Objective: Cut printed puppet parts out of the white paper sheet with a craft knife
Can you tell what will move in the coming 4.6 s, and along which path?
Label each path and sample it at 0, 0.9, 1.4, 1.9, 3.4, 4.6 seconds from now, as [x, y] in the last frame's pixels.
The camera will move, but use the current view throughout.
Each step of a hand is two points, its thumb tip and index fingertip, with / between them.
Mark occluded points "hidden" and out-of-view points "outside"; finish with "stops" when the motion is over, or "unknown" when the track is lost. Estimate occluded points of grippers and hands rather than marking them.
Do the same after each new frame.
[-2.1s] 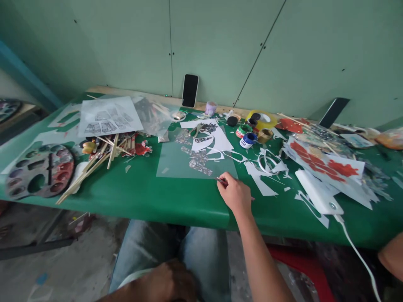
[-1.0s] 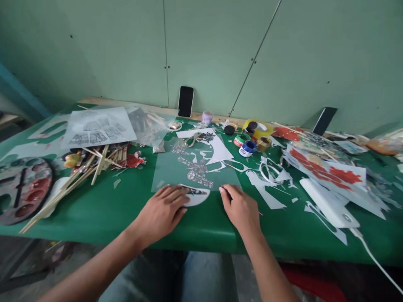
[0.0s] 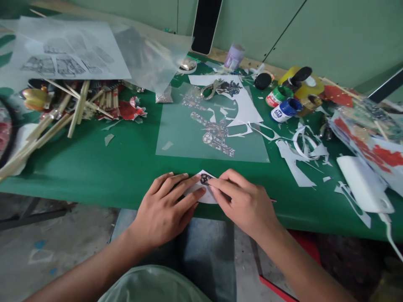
white paper piece with a printed puppet part: [206, 188] [209, 189] [211, 189] [213, 189] [220, 189] [207, 174]
thin red craft knife: [238, 190] [246, 192] [250, 193] [258, 196] [282, 206] [241, 194]
left hand: [194, 199]/[204, 190] [193, 200]/[203, 191] [194, 199]/[204, 191] [195, 199]/[204, 190] [196, 199]/[205, 190] [202, 177]/[205, 159]
right hand: [216, 185]/[209, 185] [219, 187]/[218, 191] [225, 188]/[223, 193] [230, 191]/[230, 195] [252, 197]/[250, 200] [227, 190]/[227, 186]

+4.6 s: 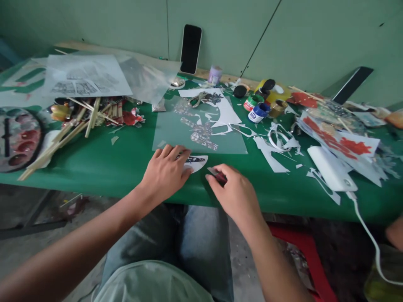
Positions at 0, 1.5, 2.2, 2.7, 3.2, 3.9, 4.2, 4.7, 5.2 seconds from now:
white paper piece with a printed puppet part: [193, 163] [207, 174] [199, 178] [192, 169] [191, 170] [192, 171] stops
thin red craft knife: [222, 178] [229, 181] [221, 175] [227, 172] [224, 173] [228, 176] [229, 176] [232, 175] [232, 174]
left hand: [190, 166]/[192, 153] [183, 171]/[183, 157] [187, 178]/[189, 185] [191, 187]/[201, 179] [190, 187]/[199, 178] [191, 189]/[196, 178] [190, 189]/[201, 178] stops
right hand: [210, 175]/[211, 173] [216, 173]/[221, 189] [205, 168]/[221, 182] [206, 170]/[207, 174] [207, 170]/[199, 168] [209, 172]/[202, 169] [209, 171]/[203, 167] [211, 173]/[208, 175] [210, 171]/[211, 177]

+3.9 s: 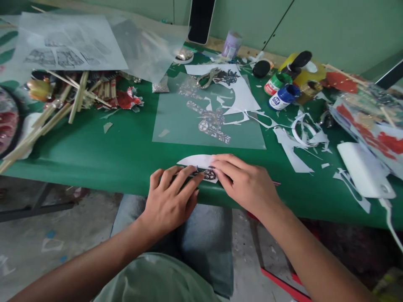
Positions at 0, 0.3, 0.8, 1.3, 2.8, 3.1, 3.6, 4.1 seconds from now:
white paper piece with a printed puppet part: [198, 167] [199, 166] [201, 166] [200, 166] [206, 167] stops
thin red craft knife: [242, 175] [244, 175] [247, 175] [248, 173] [256, 174] [251, 170] [235, 168] [228, 158]
left hand: [196, 188]/[203, 175] [194, 188]/[208, 176] [196, 188]/[210, 176] [196, 187]/[210, 176] [204, 189]/[213, 177] [211, 189]/[218, 173] [206, 187]/[218, 177] [196, 186]/[215, 179]
right hand: [218, 169]/[210, 164] [219, 168]/[211, 163] [221, 171]/[217, 172] [221, 169]/[219, 175] [225, 170]/[226, 176] [227, 166]/[223, 167] [218, 166]/[212, 151] [211, 163]/[212, 156]

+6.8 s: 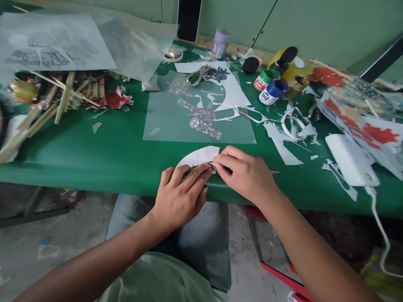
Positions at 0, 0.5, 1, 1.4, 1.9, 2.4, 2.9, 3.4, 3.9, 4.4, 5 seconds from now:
white paper piece with a printed puppet part: [199, 159] [199, 160] [199, 160] [201, 161] [203, 163] [203, 162] [203, 164] [204, 172] [203, 172] [209, 180] [213, 182]
thin red craft knife: [243, 168] [247, 175] [248, 183] [252, 178] [251, 180] [251, 185] [254, 174] [252, 182] [252, 187] [254, 181] [253, 177]
left hand: [205, 185]/[212, 170] [205, 185]/[212, 170] [205, 185]/[212, 170] [208, 187]/[214, 171] [203, 177]/[211, 171] [202, 177]/[210, 171] [207, 183]/[213, 173] [203, 179]/[214, 171] [204, 181]/[215, 171] stops
right hand: [217, 162]/[217, 167] [218, 165]/[220, 172] [221, 168]/[221, 175] [221, 166]/[222, 172] [220, 167]/[222, 174] [223, 169]/[223, 176] [222, 167]/[224, 172] [222, 169]/[224, 176] [226, 171]/[226, 177] [225, 168]/[225, 173] [224, 166]/[222, 170]

